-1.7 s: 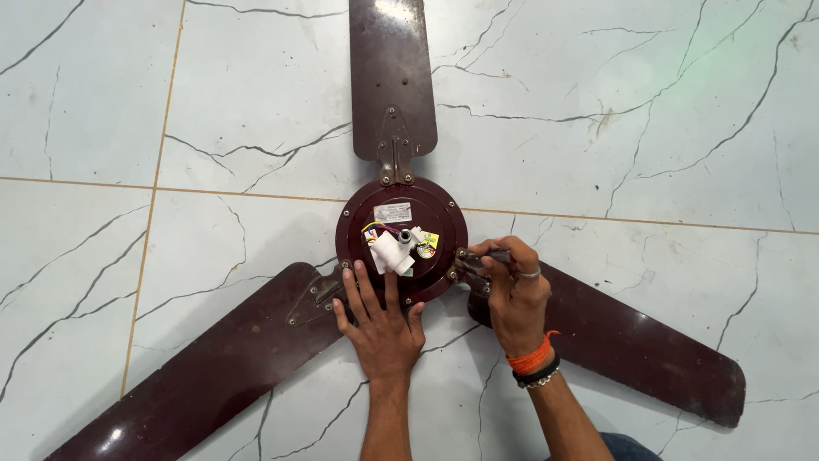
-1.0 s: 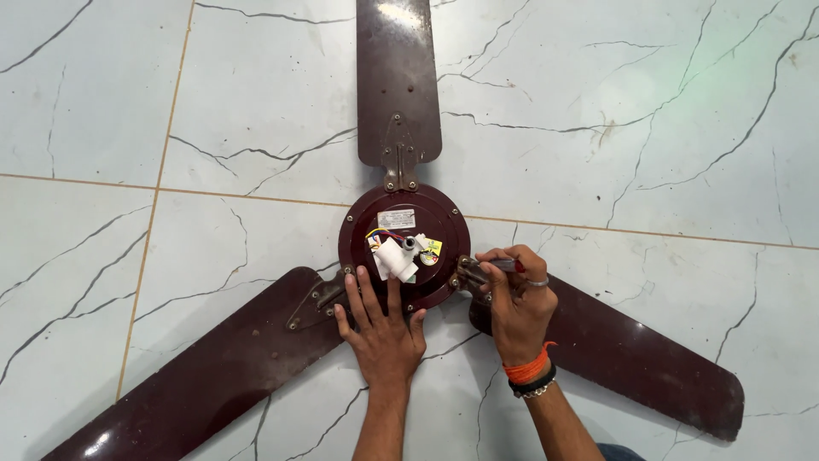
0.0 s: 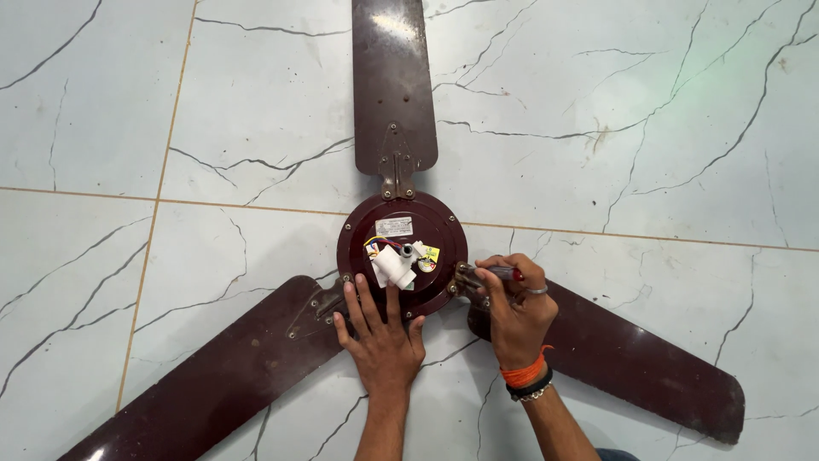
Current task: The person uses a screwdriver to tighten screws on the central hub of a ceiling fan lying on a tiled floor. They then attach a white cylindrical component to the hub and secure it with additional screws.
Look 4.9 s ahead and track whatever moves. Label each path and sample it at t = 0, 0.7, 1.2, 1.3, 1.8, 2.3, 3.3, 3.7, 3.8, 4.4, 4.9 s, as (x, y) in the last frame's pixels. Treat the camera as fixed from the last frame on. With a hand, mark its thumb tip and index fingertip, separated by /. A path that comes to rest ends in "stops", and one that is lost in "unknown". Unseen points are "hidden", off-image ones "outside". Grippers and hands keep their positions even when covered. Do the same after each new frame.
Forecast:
screwdriver with red-capped handle: (495, 271) (503, 272) (505, 271) (506, 273) (501, 274) (494, 275) (498, 269) (515, 264) (513, 268) (494, 278) (491, 278)
right hand: (486, 270)/(503, 255) (489, 270)/(513, 246) (493, 270)/(523, 242) (495, 270)/(523, 242) (492, 274)/(515, 243) (484, 274)/(503, 252) (490, 269)/(511, 250) (502, 263)/(527, 238) (500, 266)/(523, 239) (489, 282)/(497, 258) (478, 280)/(489, 262)

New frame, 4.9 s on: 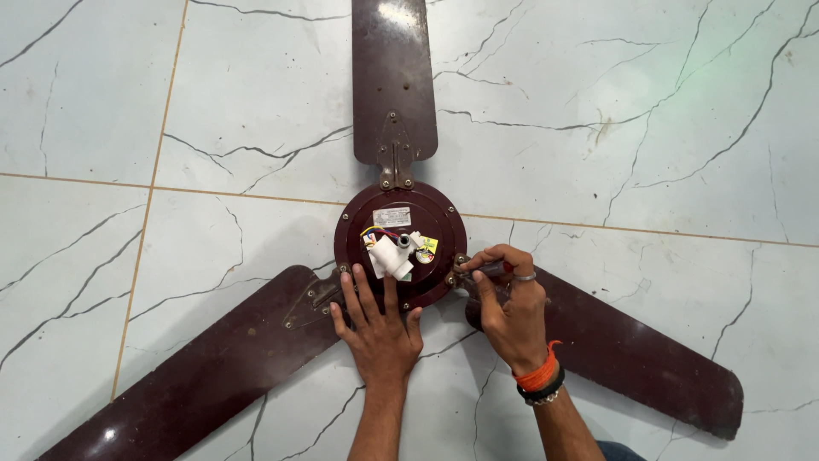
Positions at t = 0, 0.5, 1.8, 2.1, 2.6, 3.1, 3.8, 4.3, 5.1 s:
right hand: (477, 271)/(488, 253) (475, 270)/(487, 250) (461, 275)/(486, 256) (457, 279)/(480, 244) (477, 277)/(480, 242) stops

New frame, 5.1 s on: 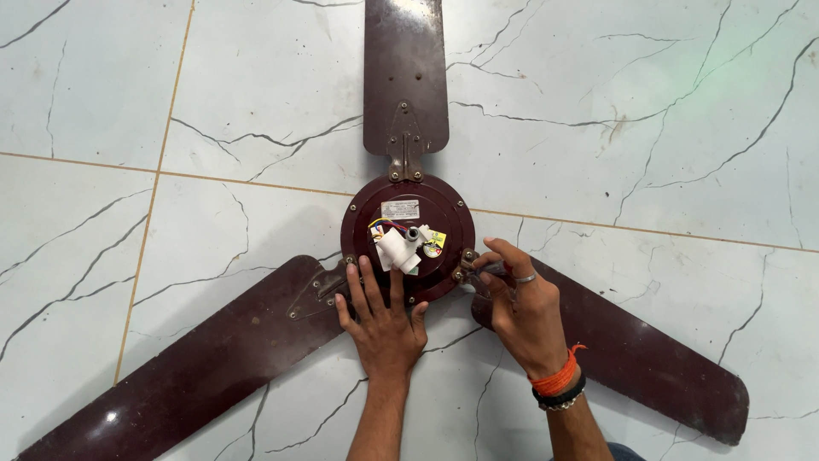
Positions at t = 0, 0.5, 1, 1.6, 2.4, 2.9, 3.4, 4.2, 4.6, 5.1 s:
right hand: (485, 275)/(491, 239) (486, 276)/(488, 240) (483, 272)/(490, 253) (486, 266)/(499, 244) (486, 274)/(486, 239) (481, 275)/(483, 242) (478, 276)/(480, 247) (475, 275)/(480, 256) (472, 271)/(486, 255) (473, 268)/(492, 260)

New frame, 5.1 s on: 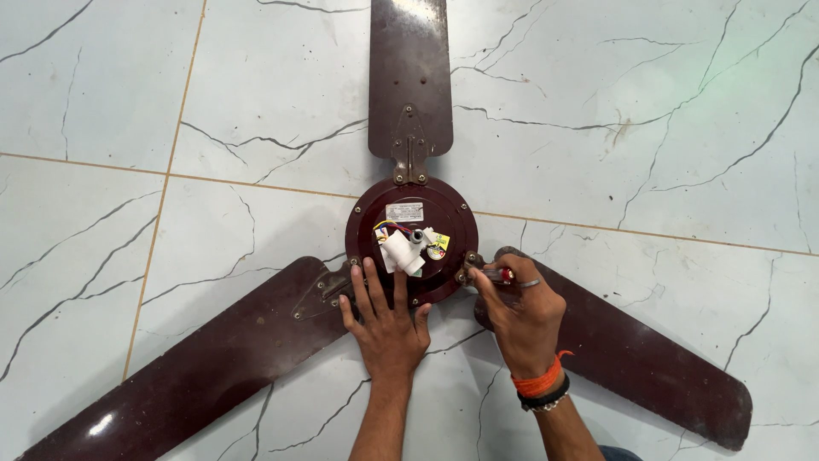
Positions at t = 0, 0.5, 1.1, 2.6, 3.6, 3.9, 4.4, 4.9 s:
right hand: (475, 273)/(495, 265) (473, 270)/(499, 242) (483, 277)/(491, 240) (481, 274)/(502, 255) (489, 271)/(512, 235) (489, 270)/(511, 237) (485, 272)/(505, 243) (478, 272)/(503, 253)

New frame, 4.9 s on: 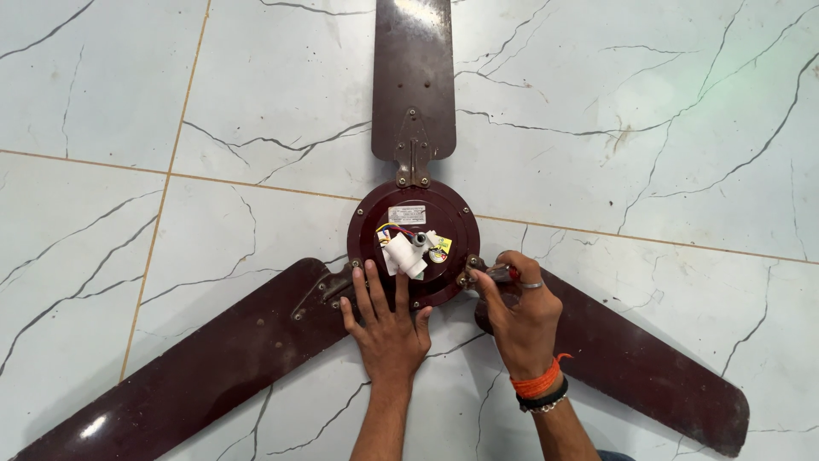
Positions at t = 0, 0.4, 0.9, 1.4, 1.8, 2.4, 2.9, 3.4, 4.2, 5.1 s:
right hand: (478, 273)/(503, 254) (484, 274)/(502, 239) (484, 275)/(504, 240) (480, 274)/(501, 254) (482, 274)/(502, 254) (478, 273)/(502, 252) (481, 273)/(501, 234) (475, 274)/(501, 252) (473, 272)/(498, 255) (479, 274)/(505, 244)

